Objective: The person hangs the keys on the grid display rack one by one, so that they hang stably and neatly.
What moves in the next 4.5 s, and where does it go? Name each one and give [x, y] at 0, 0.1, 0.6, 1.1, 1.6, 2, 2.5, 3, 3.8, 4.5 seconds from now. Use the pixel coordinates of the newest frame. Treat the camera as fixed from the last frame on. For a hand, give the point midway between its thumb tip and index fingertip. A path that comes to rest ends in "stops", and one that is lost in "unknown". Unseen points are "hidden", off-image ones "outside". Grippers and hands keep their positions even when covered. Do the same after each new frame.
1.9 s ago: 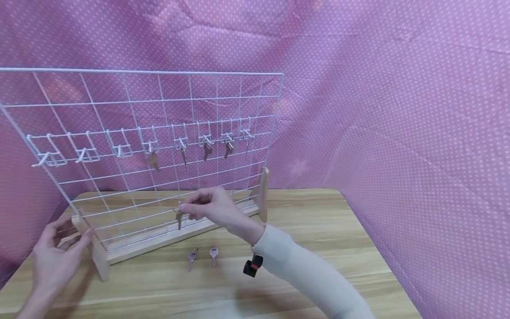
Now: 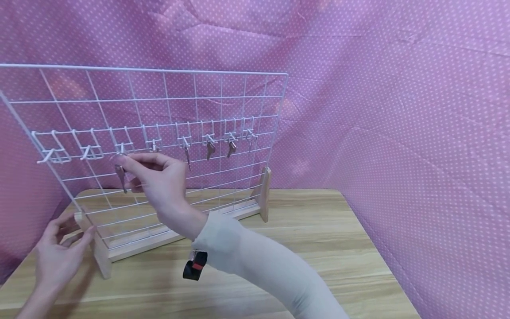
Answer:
silver key with ring: [121, 175] [121, 173] [127, 170] [123, 174] [129, 166] stops
left hand: [84, 221] [84, 222] [83, 221] [83, 221] [83, 220] [83, 220] [84, 221] [83, 222] [132, 234] [193, 250]
right hand: [120, 158] [119, 158] [124, 158] [118, 158] [127, 155] [165, 177] [232, 195] [270, 183] [266, 177] [266, 177]

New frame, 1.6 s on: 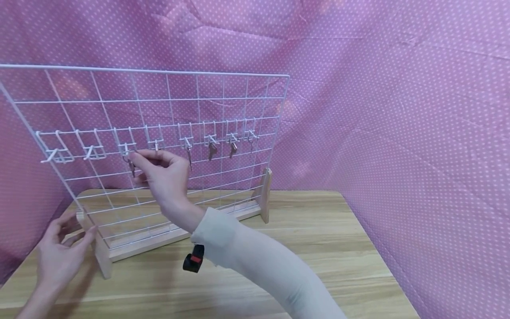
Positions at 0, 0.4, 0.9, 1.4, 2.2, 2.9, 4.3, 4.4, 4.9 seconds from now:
silver key with ring: [194, 258] [194, 258] [194, 258] [194, 258] [194, 258] [193, 259] [137, 217] [126, 211] [82, 182]
left hand: [85, 220] [86, 220] [86, 220] [86, 221] [134, 233] [193, 251] [128, 212] [118, 205] [71, 168]
right hand: [130, 155] [167, 177] [233, 195] [271, 183] [267, 178] stops

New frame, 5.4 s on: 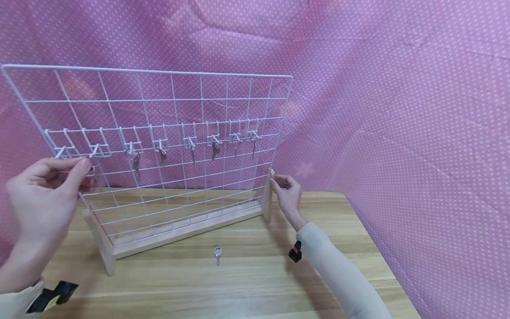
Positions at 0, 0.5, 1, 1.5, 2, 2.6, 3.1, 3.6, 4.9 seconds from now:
silver key with ring: [218, 254] [218, 254] [218, 254] [218, 254] [218, 254] [218, 256] [215, 256] [197, 238] [73, 193]
left hand: [86, 161] [103, 180] [166, 217] [198, 242] [211, 247] [215, 248] [212, 245] [192, 232] [58, 180]

